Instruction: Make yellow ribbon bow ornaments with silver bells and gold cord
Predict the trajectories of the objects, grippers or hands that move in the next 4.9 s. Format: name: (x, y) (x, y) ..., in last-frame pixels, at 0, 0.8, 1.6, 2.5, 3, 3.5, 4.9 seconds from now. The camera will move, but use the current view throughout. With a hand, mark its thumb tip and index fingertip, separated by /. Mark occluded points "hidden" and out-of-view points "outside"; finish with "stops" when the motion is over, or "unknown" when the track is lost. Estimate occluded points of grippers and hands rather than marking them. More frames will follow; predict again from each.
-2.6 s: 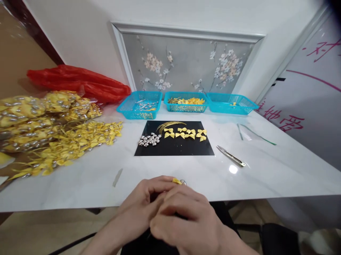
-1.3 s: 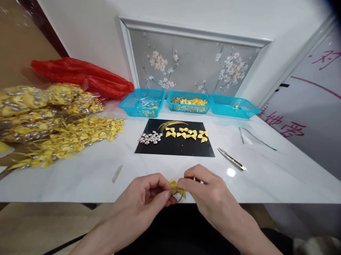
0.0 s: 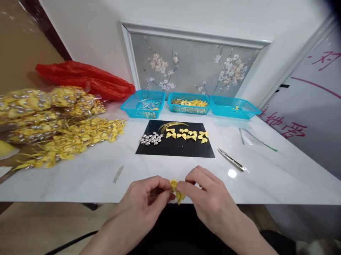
yellow ribbon bow with gold cord loop: (177, 191) (173, 183) (180, 185) (176, 185) (180, 189) (185, 197) (187, 176)
metal thread snips: (232, 160) (232, 160) (232, 160) (232, 160) (232, 160) (232, 160) (199, 185)
left hand: (174, 190)/(177, 197) (178, 186)/(180, 193) (179, 188)/(179, 196) (185, 185)/(169, 183) (179, 185)/(176, 183) (189, 188)/(185, 199) (187, 178)/(190, 174)
right hand: (189, 183)/(178, 192) (183, 190)/(168, 189) (191, 168)/(186, 168) (181, 188)/(175, 185) (189, 166)/(191, 165) (194, 153)/(193, 148) (204, 194)/(191, 190)

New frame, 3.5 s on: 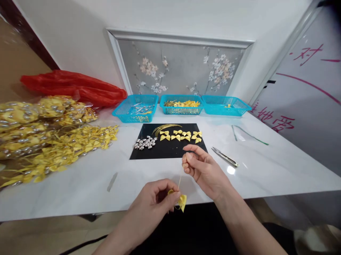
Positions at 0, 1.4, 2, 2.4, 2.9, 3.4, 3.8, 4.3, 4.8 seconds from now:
yellow ribbon bow with gold cord loop: (178, 200) (180, 179) (180, 174) (181, 172) (179, 171) (182, 172) (183, 175) (180, 182) (180, 182)
metal thread snips: (225, 157) (191, 187) (196, 182) (196, 181) (198, 172) (220, 165) stops
left hand: (182, 191)/(179, 202) (180, 181)/(182, 177) (181, 176)/(178, 165) (185, 173)/(180, 162) (183, 171)/(177, 161) (184, 172)/(179, 162) (183, 181)/(174, 167) (188, 185)/(188, 188) (183, 181)/(185, 184)
right hand: (184, 155)/(185, 150) (196, 195)/(184, 193) (195, 185)/(188, 193) (194, 181)/(185, 185) (198, 172)/(190, 173) (199, 172)/(196, 160) (192, 168)/(191, 179) (191, 171)/(190, 182) (195, 176)/(189, 177)

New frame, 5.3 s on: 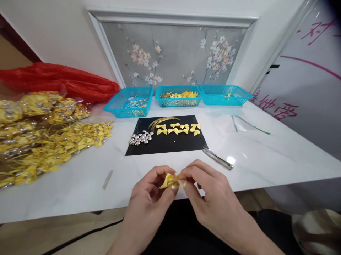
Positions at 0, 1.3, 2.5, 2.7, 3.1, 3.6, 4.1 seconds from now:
yellow ribbon bow with gold cord loop: (173, 182) (171, 192) (165, 192) (166, 194) (166, 194) (167, 196) (169, 182)
left hand: (179, 181)/(176, 177) (171, 191)/(174, 176) (159, 192)/(166, 186) (158, 192)/(167, 185) (158, 192)/(167, 184) (160, 196)/(171, 185) (173, 199)/(172, 171)
right hand: (185, 178)/(177, 184) (181, 192)/(167, 193) (186, 211)/(172, 228) (191, 211)/(174, 229) (190, 212)/(175, 234) (198, 208)/(193, 226) (172, 172)/(175, 184)

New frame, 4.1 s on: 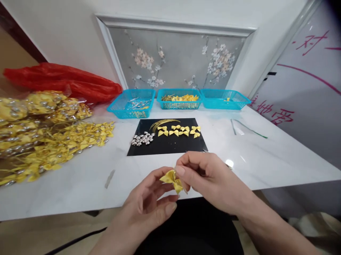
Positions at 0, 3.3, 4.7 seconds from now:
short piece of yellow thread: hidden (173, 175) (167, 170)
left hand: (177, 196)/(175, 171) (165, 168)/(166, 163) (164, 156)/(168, 168)
right hand: (176, 170)/(179, 181) (187, 186)/(179, 185) (178, 164)/(167, 169)

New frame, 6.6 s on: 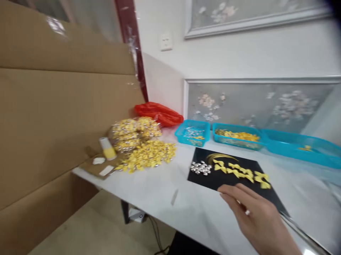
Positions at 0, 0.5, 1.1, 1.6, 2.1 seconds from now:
spool of yellow thread: (108, 149) (108, 149) (107, 156) (65, 164) (86, 174)
right hand: (222, 194)/(215, 191) (153, 184)/(150, 193) (107, 166)/(111, 165) (108, 168)/(113, 163) (104, 170)/(110, 163)

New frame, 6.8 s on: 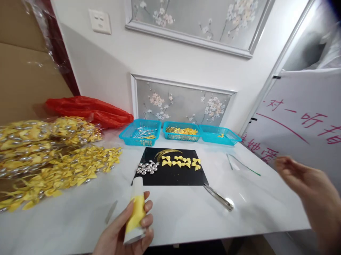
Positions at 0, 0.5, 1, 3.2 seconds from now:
left hand: (140, 205)/(145, 193) (137, 198)/(145, 188) (136, 188)/(151, 175) unknown
right hand: (288, 161)/(297, 155) (321, 152)/(327, 163) (172, 254)/(163, 237) (243, 161)/(246, 157)

